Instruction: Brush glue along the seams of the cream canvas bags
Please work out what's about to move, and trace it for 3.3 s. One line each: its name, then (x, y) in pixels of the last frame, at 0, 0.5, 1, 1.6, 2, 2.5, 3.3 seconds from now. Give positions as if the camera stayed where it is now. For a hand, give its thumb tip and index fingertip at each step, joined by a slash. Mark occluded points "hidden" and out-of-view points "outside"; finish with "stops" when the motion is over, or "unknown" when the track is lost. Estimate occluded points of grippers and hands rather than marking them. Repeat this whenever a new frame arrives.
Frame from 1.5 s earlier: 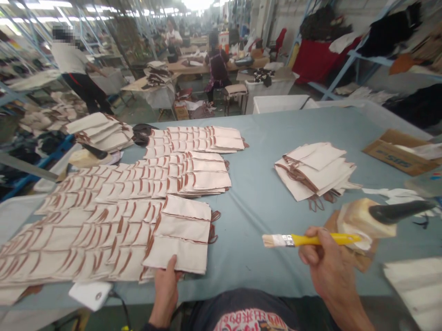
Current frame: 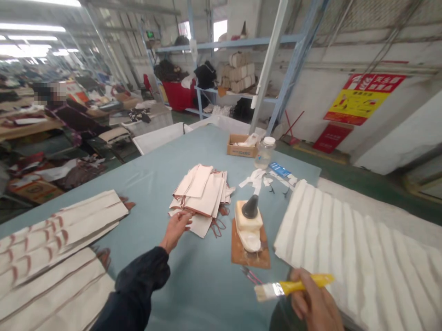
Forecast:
yellow-handled glue brush: (294, 287) hidden hidden (294, 280) (306, 260) (323, 273) outside
cream canvas bag with brown trim: (199, 187) (202, 186) (182, 195) (182, 250) (205, 325) (213, 326) outside
cream canvas bag with brown trim: hidden hidden (192, 214) (208, 280) (194, 264) stops
left hand: (192, 213)/(190, 212) (199, 193)/(196, 189) (171, 219)/(173, 209) (168, 279)/(170, 266) outside (230, 289)/(227, 279) outside

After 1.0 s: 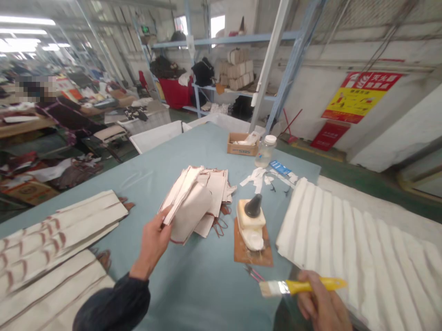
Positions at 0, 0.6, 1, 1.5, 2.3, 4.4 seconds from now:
yellow-handled glue brush: hidden (303, 280) (315, 259) (332, 272) outside outside
cream canvas bag with brown trim: (184, 195) (187, 252) (212, 326) (219, 326) outside outside
cream canvas bag with brown trim: (194, 214) (212, 279) (197, 265) stops
left hand: (173, 220)/(175, 209) (173, 282)/(174, 267) outside (234, 288)/(231, 278) outside outside

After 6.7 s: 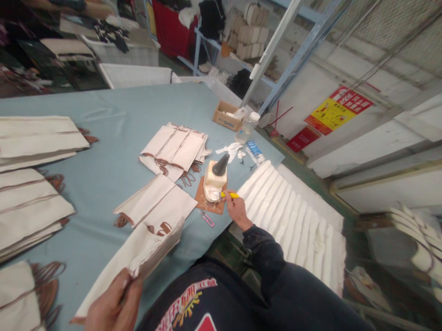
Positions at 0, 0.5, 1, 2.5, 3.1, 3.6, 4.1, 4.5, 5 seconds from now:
yellow-handled glue brush: (228, 195) (224, 209) (181, 225) (151, 261) (173, 241) (146, 271) outside outside outside
cream canvas bag with brown trim: (135, 262) (129, 261) (120, 259) (115, 275) (106, 288) (121, 315) outside outside outside
left hand: (135, 279)/(139, 282) (137, 274)/(139, 285) (102, 300)/(105, 325) (109, 310)/(123, 322) (109, 306)/(119, 320) (100, 328)/(126, 301) outside/(98, 321) outside/(99, 328) outside/(99, 329)
right hand: (225, 195)/(221, 195) (225, 212)/(220, 209) (191, 205)/(183, 218) (157, 233)/(160, 253) (176, 216)/(176, 233) (135, 273)/(127, 274) outside outside outside

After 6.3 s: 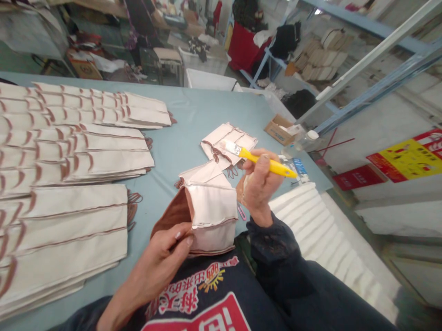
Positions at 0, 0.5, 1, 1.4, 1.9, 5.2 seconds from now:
yellow-handled glue brush: (259, 160) (232, 232) (244, 217) (228, 215) (239, 207) hidden
cream canvas bag with brown trim: (204, 219) (194, 213) (196, 218) (196, 211) (200, 222) (205, 233)
left hand: (195, 236)/(206, 239) (188, 238)/(192, 243) (190, 237)/(192, 251) (188, 232)/(196, 235) (190, 216)/(193, 214) (204, 247)/(204, 259)
right hand: (261, 157)/(247, 157) (232, 232)/(219, 239) (240, 219)/(223, 223) (233, 208)/(221, 214) (251, 195)/(234, 206) unknown

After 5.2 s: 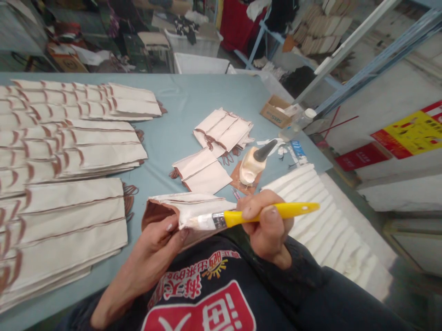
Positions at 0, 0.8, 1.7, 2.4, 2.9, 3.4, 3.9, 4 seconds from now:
yellow-handled glue brush: hidden (252, 206) (226, 192) (225, 201) (229, 198) (226, 175) (220, 168) (234, 181)
cream canvas bag with brown trim: (190, 215) (206, 236) (205, 235) (204, 236) (202, 232) (200, 214) (196, 212) (188, 220)
left hand: (189, 228)/(190, 239) (190, 227)/(195, 226) (194, 236)/(197, 223) (192, 238)/(193, 225) (189, 233)/(192, 222) (176, 208)/(191, 208) (189, 233)/(186, 245) (184, 229)/(189, 238)

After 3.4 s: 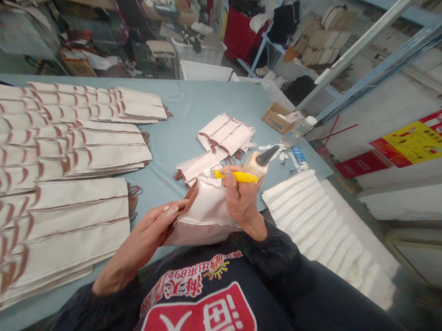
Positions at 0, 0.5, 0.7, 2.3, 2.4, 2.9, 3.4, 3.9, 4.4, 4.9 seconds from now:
yellow-handled glue brush: (231, 176) (225, 169) (240, 182) (229, 198) (223, 183) (229, 185) (219, 217) (220, 202) (220, 177) (219, 183)
cream canvas bag with brown trim: (206, 213) (202, 211) (194, 219) (197, 198) (197, 199) (205, 208) (196, 205) (193, 206) (192, 206) (174, 208)
left hand: (184, 206)/(196, 208) (196, 231)/(192, 242) (190, 228)/(194, 237) (185, 212)/(187, 226) (190, 207)/(192, 219) (198, 212)/(193, 217) (190, 211)/(188, 220) (190, 209)/(185, 216) (185, 209)/(183, 211) (179, 220)/(187, 218)
right hand: (225, 173)/(217, 175) (221, 168)/(216, 168) (239, 179)/(227, 181) (231, 187)/(216, 201) (234, 168)/(223, 184) (231, 181)/(219, 189) (210, 225)/(201, 224) (219, 199)/(208, 206) (217, 178)/(209, 175) (215, 183)/(207, 179)

